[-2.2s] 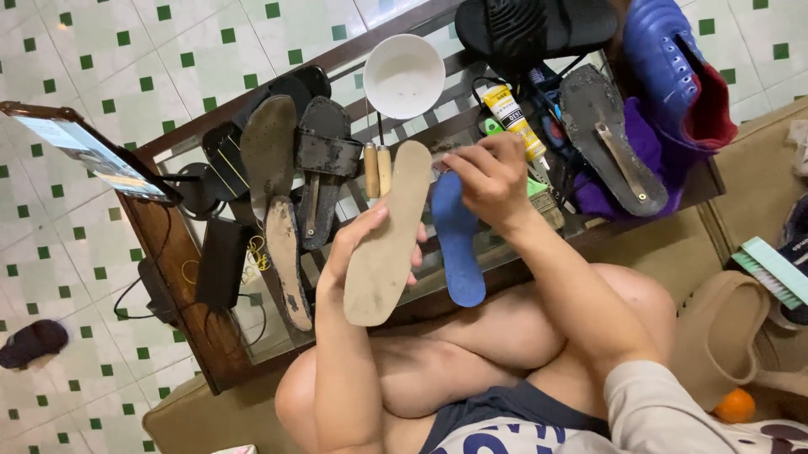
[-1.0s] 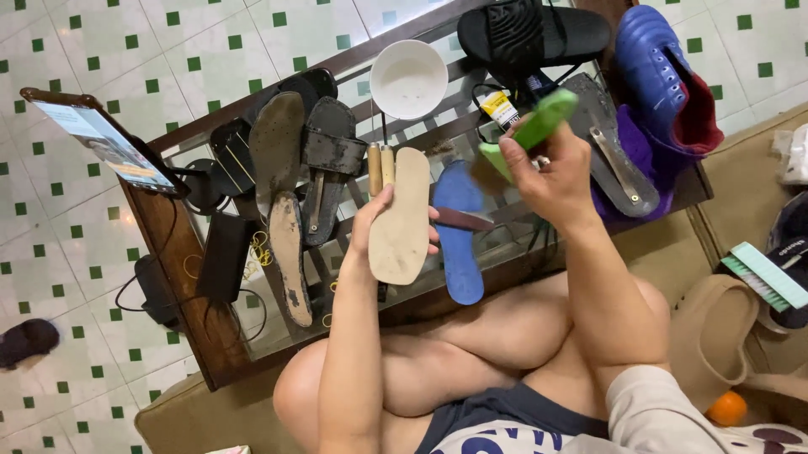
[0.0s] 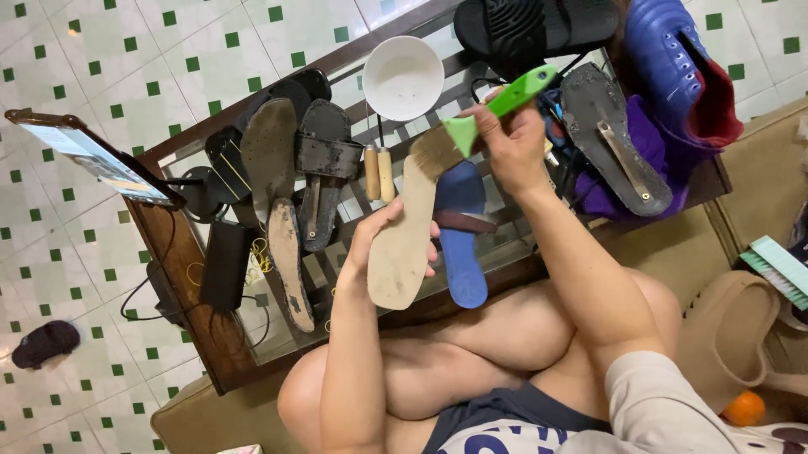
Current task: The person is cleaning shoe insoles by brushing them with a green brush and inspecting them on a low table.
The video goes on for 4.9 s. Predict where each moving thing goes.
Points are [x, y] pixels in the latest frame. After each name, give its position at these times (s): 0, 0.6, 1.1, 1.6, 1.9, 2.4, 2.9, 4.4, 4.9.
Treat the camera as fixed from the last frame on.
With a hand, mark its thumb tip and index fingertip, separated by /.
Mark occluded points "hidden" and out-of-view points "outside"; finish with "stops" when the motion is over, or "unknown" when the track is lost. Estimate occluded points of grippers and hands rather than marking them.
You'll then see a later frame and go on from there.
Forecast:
beige insole: [405, 235] [403, 229] [401, 229] [395, 228] [397, 231] [400, 233] [398, 231] [396, 231] [396, 218]
green-handled paintbrush: [480, 119] [490, 124] [484, 123] [479, 125] [453, 171] [477, 151] [480, 142] [476, 132] [431, 212]
left hand: [403, 201]/[438, 215] [401, 197]/[437, 214] [398, 200]/[420, 184] [384, 192]/[417, 187] [379, 188]/[423, 188] [388, 190]/[424, 189] [387, 193]/[419, 191] [385, 194]/[419, 194] [376, 186]/[410, 179]
right hand: [476, 111]/[482, 105] [494, 105]/[499, 104] [483, 108]/[492, 107] [469, 124]/[478, 113] [452, 165]/[452, 147] [472, 146]/[477, 129] [472, 139]/[476, 127] [468, 131]/[476, 118] [430, 206]/[428, 189]

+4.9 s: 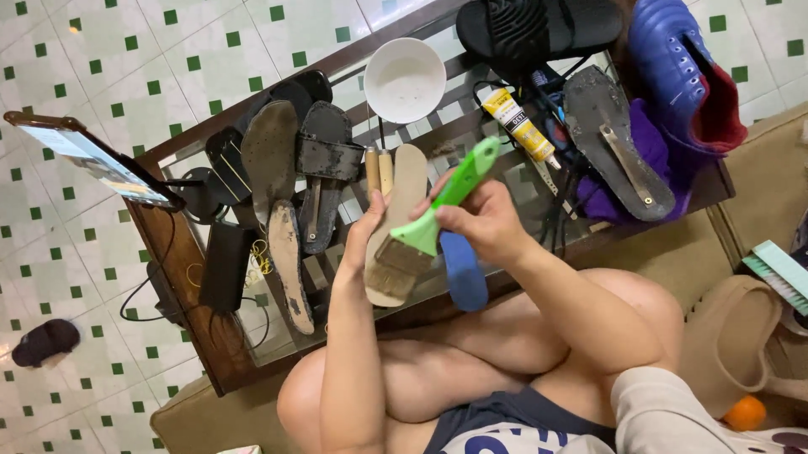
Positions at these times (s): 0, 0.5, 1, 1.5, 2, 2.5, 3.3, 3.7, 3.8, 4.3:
green-handled paintbrush: [436, 217] [491, 163] [474, 250] [485, 163] [468, 234] [482, 166] [481, 151] [434, 234] [435, 263] [496, 144]
dark maroon sandpaper strip: [467, 227] [467, 228] [450, 223] [466, 227] [443, 222] [456, 228] [455, 224] [447, 221] [445, 221] [458, 225]
left hand: [380, 188]/[413, 182] [383, 195]/[423, 191] [368, 191]/[404, 183] [382, 193]/[424, 191] [375, 189]/[417, 179] [378, 192]/[424, 194] [374, 188]/[417, 183] [381, 182]/[421, 176] [375, 181]/[414, 172] [377, 186]/[420, 179]
right hand: [434, 210]/[432, 193] [464, 163]/[473, 155] [459, 250]/[463, 239] [467, 166]/[477, 159] [458, 236]/[461, 223] [462, 172]/[473, 169] [479, 146]/[487, 135] [423, 236]/[423, 233] [422, 267]/[424, 262] [491, 140]/[499, 132]

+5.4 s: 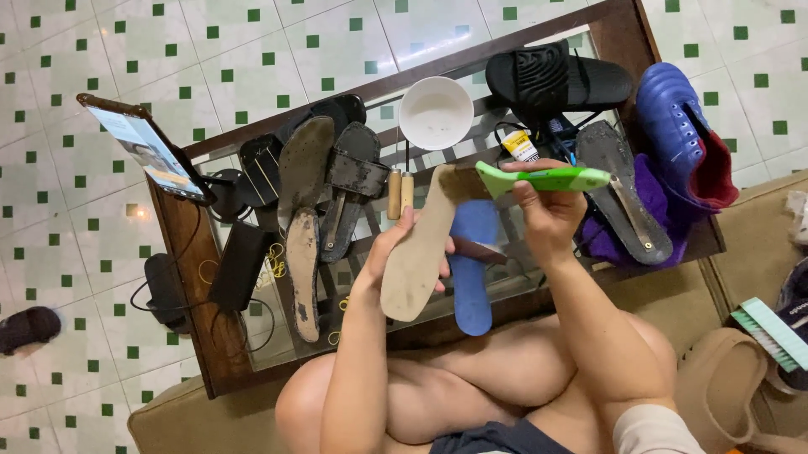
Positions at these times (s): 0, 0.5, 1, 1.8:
green-handled paintbrush: [523, 182] [476, 269] [486, 213] [488, 198]
left hand: [412, 209]/[447, 213] [406, 207]/[441, 209] [404, 200]/[441, 196] [413, 207]/[440, 210]
right hand: [512, 179]/[519, 171] [459, 277]/[459, 271] [484, 216]/[486, 204] [490, 194]/[491, 183]

